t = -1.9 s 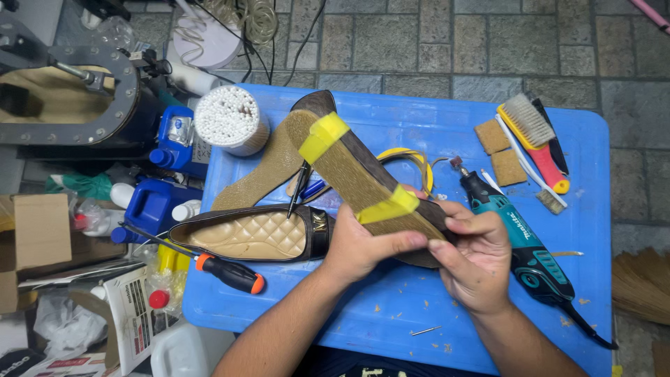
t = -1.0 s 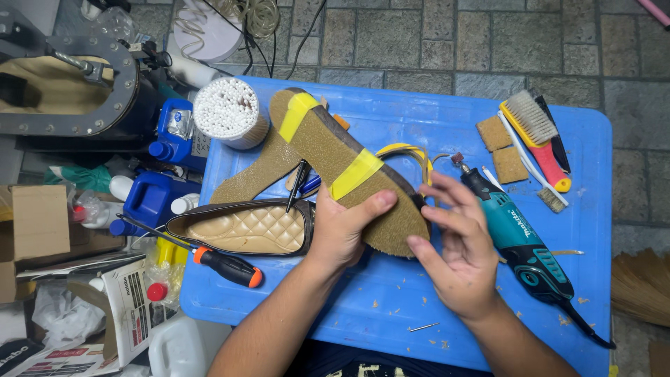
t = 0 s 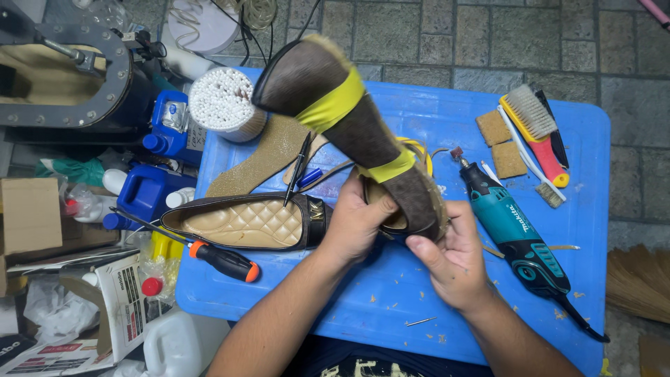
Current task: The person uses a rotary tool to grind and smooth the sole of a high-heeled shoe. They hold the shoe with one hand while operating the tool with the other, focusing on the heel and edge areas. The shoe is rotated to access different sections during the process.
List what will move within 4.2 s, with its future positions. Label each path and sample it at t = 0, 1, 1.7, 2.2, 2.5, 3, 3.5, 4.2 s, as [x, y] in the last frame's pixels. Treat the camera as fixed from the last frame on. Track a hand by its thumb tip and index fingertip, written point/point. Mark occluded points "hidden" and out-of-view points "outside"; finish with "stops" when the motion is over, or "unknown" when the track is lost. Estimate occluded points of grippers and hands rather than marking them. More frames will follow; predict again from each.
brown flat shoe with sole held by yellow tape: [361, 136] [355, 138] [401, 162] [417, 172] [417, 172] [417, 172] [418, 168] [392, 182]
teal and black rotary tool: [511, 228] [511, 228] [511, 228] [506, 221] [521, 222] [541, 176] [554, 200] [536, 225]
left hand: [399, 196]/[393, 156] [376, 174]/[375, 155] [375, 244]/[367, 190] [420, 282]/[400, 224] [457, 282]/[460, 262] [526, 275]/[497, 214] [439, 246]/[452, 185] [401, 220]/[431, 176]
right hand: [413, 241]/[424, 210] [416, 233]/[421, 193] [436, 241]/[435, 215] [485, 233]/[517, 183] [491, 223]/[522, 175] [536, 162]/[517, 141] [532, 205]/[519, 173] [503, 248]/[503, 206]

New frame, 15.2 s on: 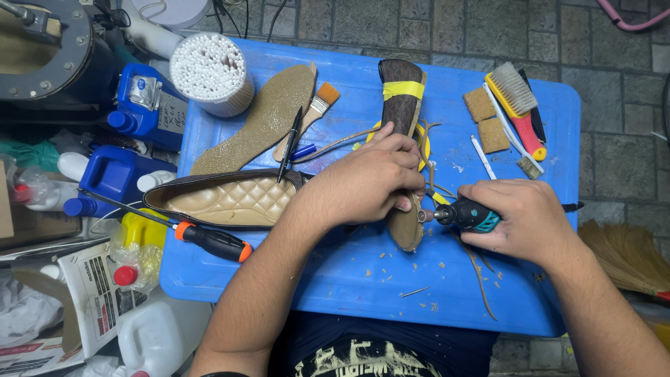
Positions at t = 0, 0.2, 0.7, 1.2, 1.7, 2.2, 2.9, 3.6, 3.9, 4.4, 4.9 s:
right hand: [465, 232]/[463, 196] [468, 230]/[470, 192] [466, 229]/[466, 193] [465, 231]/[465, 197] [465, 235]/[466, 199] [464, 234]/[466, 200] [463, 236]/[466, 200] [463, 233]/[467, 195] [462, 233]/[467, 198] [463, 232]/[470, 196] [471, 236]/[477, 198]

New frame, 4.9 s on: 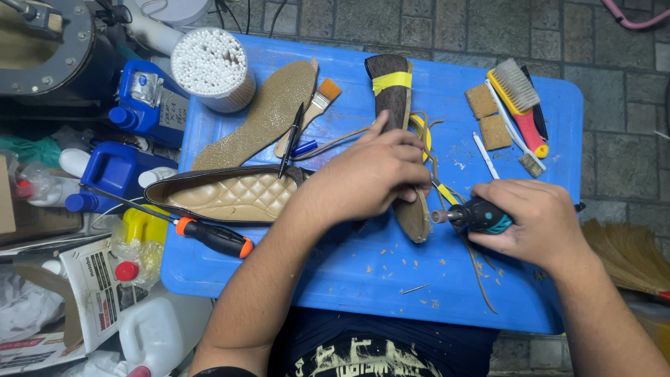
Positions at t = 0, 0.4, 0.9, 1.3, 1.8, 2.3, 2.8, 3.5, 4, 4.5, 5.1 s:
brown flat shoe with sole held by yellow tape: [397, 145] [395, 144] [375, 161] stops
left hand: [414, 201]/[427, 186] [405, 218]/[413, 210] [417, 231]/[424, 214] [420, 232]/[427, 210] stops

